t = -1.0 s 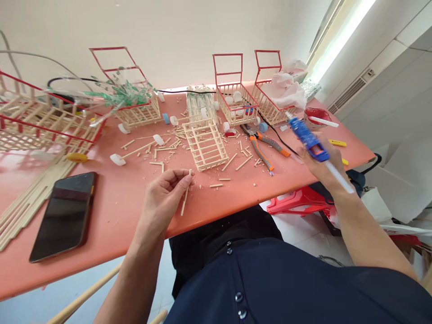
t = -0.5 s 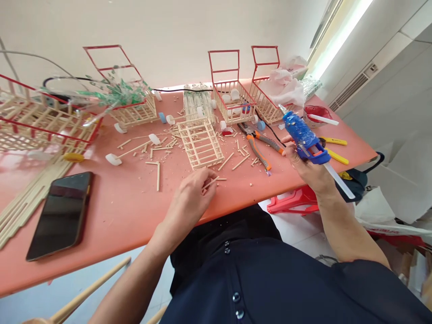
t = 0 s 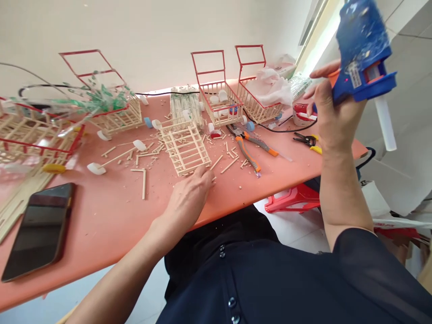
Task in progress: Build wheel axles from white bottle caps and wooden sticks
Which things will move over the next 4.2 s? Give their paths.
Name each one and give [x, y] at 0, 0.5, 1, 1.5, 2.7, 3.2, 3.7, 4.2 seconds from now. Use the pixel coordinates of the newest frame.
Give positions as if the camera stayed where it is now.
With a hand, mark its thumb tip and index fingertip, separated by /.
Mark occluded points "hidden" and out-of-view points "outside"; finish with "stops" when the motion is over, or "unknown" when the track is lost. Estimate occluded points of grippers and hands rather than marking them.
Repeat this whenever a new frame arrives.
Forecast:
blue hot glue gun: [361, 52] [429, 11] [267, 104] [241, 128] [238, 132] stops
L-shaped wooden stick piece: [192, 178] [185, 164] [175, 144] [172, 143] [175, 147] stops
short wooden stick: [213, 179] [211, 177] [197, 138] [187, 119] [191, 124] stops
left hand: [211, 181]/[209, 189] [211, 180]/[212, 187] [201, 137]/[194, 139] [190, 110]/[178, 120] [181, 123]/[182, 125] [183, 124]/[182, 125] stops
right hand: [320, 79]/[315, 77] outside/[347, 28] [261, 118]/[264, 129] [235, 144]/[239, 144] [231, 148]/[240, 145] stops

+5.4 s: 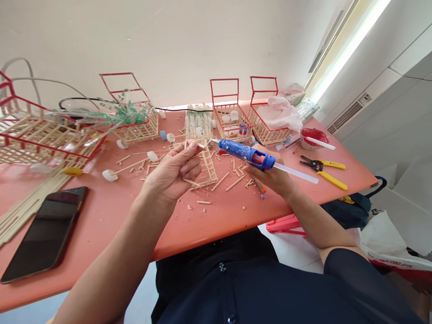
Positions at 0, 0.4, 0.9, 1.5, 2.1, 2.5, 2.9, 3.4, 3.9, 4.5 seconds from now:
blue hot glue gun: [247, 155] [270, 137] [270, 167] [290, 176] stops
L-shaped wooden stick piece: [184, 167] [176, 159] [183, 166] [200, 166] [208, 172] [216, 184] [218, 182] [215, 177] [217, 178] [222, 180]
short wooden stick: [201, 146] [196, 144] [206, 155] [217, 161] [222, 163] [239, 151] [235, 154] [233, 158] [238, 157] [237, 159]
left hand: [195, 144]/[191, 147] [195, 137]/[186, 146] [212, 150]/[198, 157] [223, 166]/[217, 165] [232, 173]/[224, 170] [223, 161]/[226, 157] [229, 165]/[221, 169] [228, 166]/[225, 159] [229, 166]/[218, 164] [231, 167]/[220, 167]
right hand: [239, 166]/[250, 165] [266, 150]/[268, 131] [279, 175]/[274, 161] [258, 164]/[259, 155] [220, 179]/[229, 169] [236, 148]/[236, 146] [235, 150]/[238, 151] [234, 155]/[237, 156] [239, 154]/[242, 156] [240, 155]/[243, 155]

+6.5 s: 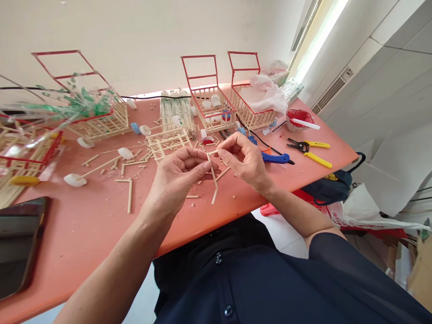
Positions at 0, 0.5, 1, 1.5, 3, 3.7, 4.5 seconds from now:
right hand: [215, 150]/[220, 152] [213, 152]/[220, 152] [214, 153]/[218, 154] [213, 155]/[217, 156] [212, 155]/[211, 155] stops

